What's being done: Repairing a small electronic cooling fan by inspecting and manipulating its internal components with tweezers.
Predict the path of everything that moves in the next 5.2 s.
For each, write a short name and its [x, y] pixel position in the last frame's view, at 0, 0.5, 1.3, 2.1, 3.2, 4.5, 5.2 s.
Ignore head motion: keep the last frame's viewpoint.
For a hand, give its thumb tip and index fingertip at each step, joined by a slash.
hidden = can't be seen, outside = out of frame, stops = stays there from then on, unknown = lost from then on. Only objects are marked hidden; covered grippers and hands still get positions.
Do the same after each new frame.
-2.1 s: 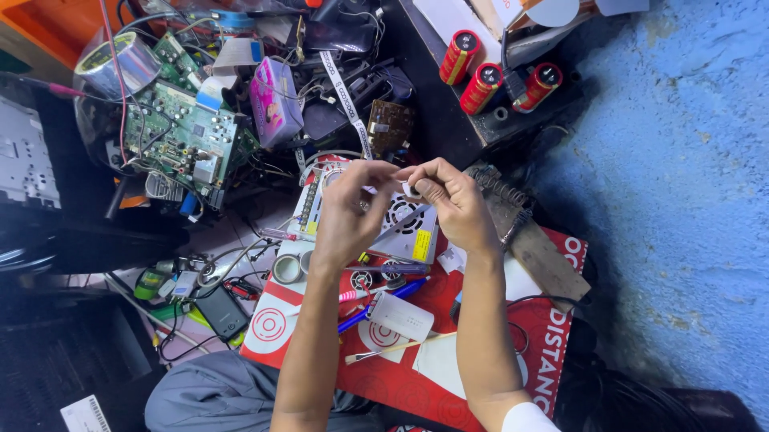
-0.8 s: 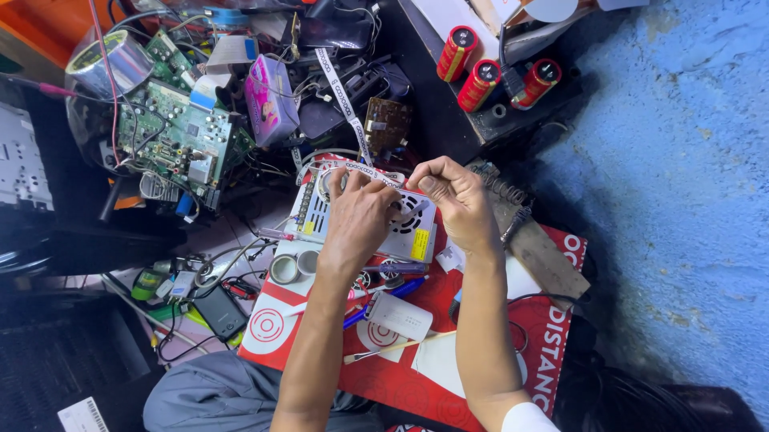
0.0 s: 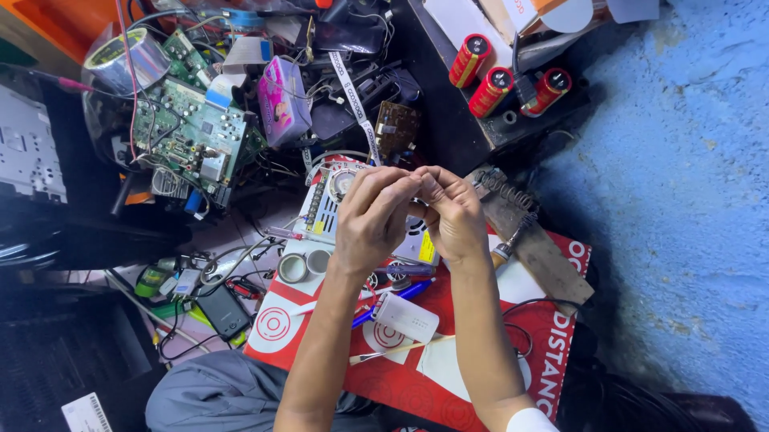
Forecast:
left hand: [411, 183]/[425, 179] [407, 187]/[418, 179] [417, 184]/[417, 177] [416, 191]/[417, 183] [414, 209]/[433, 189] [415, 198]/[429, 179] [421, 185]/[422, 180]
right hand: [426, 177]/[414, 179] [427, 173]/[413, 179] [429, 170]/[410, 174] [431, 187]/[420, 183] [443, 184]/[431, 181] [439, 186]/[414, 172] [432, 191]/[416, 185]

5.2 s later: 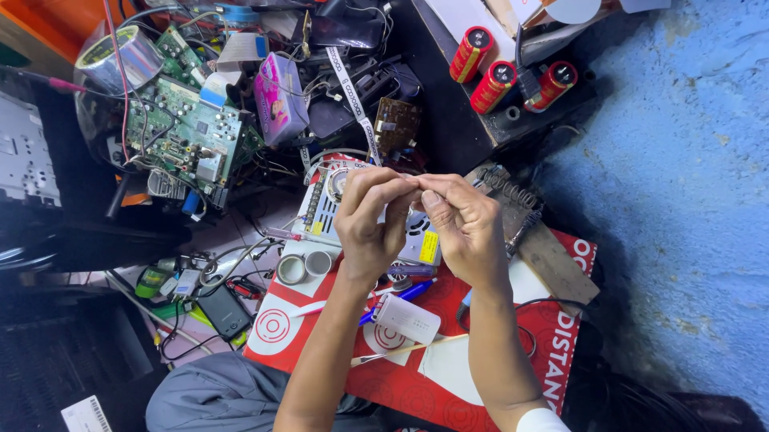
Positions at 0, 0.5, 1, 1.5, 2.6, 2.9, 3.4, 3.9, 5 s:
tiny thin fan component: [422, 190] [400, 183] [419, 195] [413, 197] [415, 192] [417, 191] [421, 191] [429, 190] [408, 204]
left hand: [415, 185]/[416, 180] [385, 181]/[394, 182] [399, 189]/[408, 195] [405, 192]/[413, 193] [405, 188]/[415, 189] [393, 185]/[406, 195] [392, 182]/[404, 202] [418, 197]/[418, 199] [407, 204]/[408, 206]
right hand: [427, 191]/[411, 184] [448, 189]/[438, 212] [429, 190]/[427, 184] [421, 198]/[417, 188] [421, 193]/[419, 189] [463, 188]/[448, 215] [439, 183]/[431, 207] [443, 179]/[433, 188] [415, 211]/[410, 205]

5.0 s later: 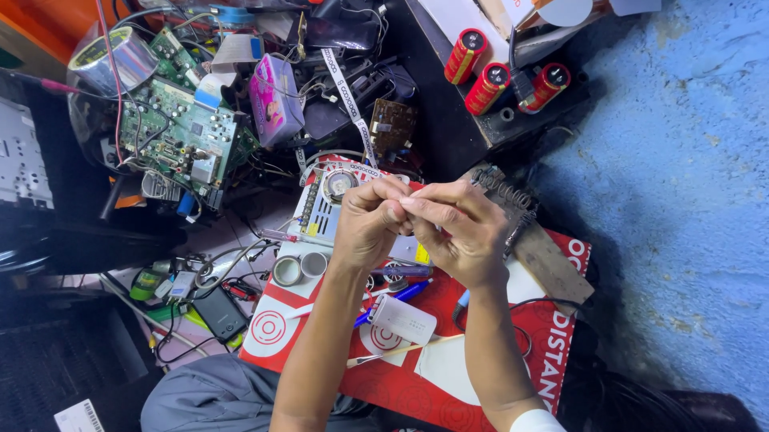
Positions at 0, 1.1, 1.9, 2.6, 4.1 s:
tiny thin fan component: [402, 203] [413, 197] [418, 194] [418, 186] [416, 193]
left hand: [402, 203]/[403, 205] [404, 199]/[418, 193] [411, 195]/[420, 189] [406, 195]/[415, 179] [407, 197]/[416, 190]
right hand: [410, 210]/[404, 204] [418, 198]/[416, 191] [423, 194]/[422, 186] [423, 188]/[428, 179] [422, 196]/[426, 184]

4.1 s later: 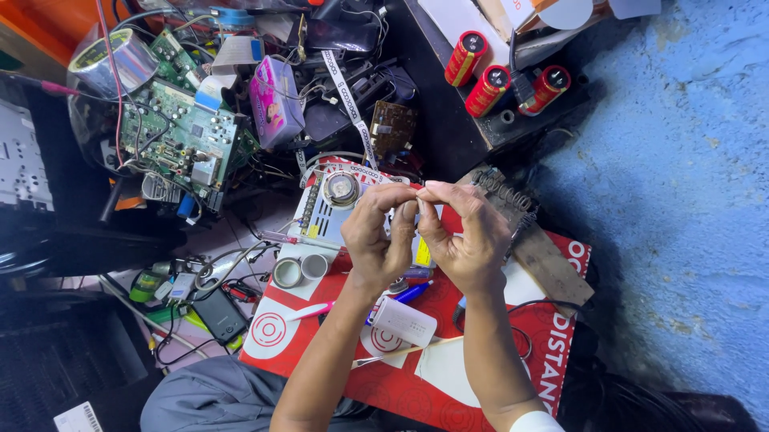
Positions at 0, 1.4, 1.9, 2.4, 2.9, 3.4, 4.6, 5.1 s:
left hand: [408, 201]/[416, 193] [403, 192]/[409, 193] [401, 194]/[407, 193] [401, 202]/[404, 201] [401, 210]/[405, 207] stops
right hand: [423, 200]/[427, 187] [411, 197]/[413, 189] [412, 203]/[417, 194] [411, 204]/[410, 197] [412, 209]/[410, 206] stops

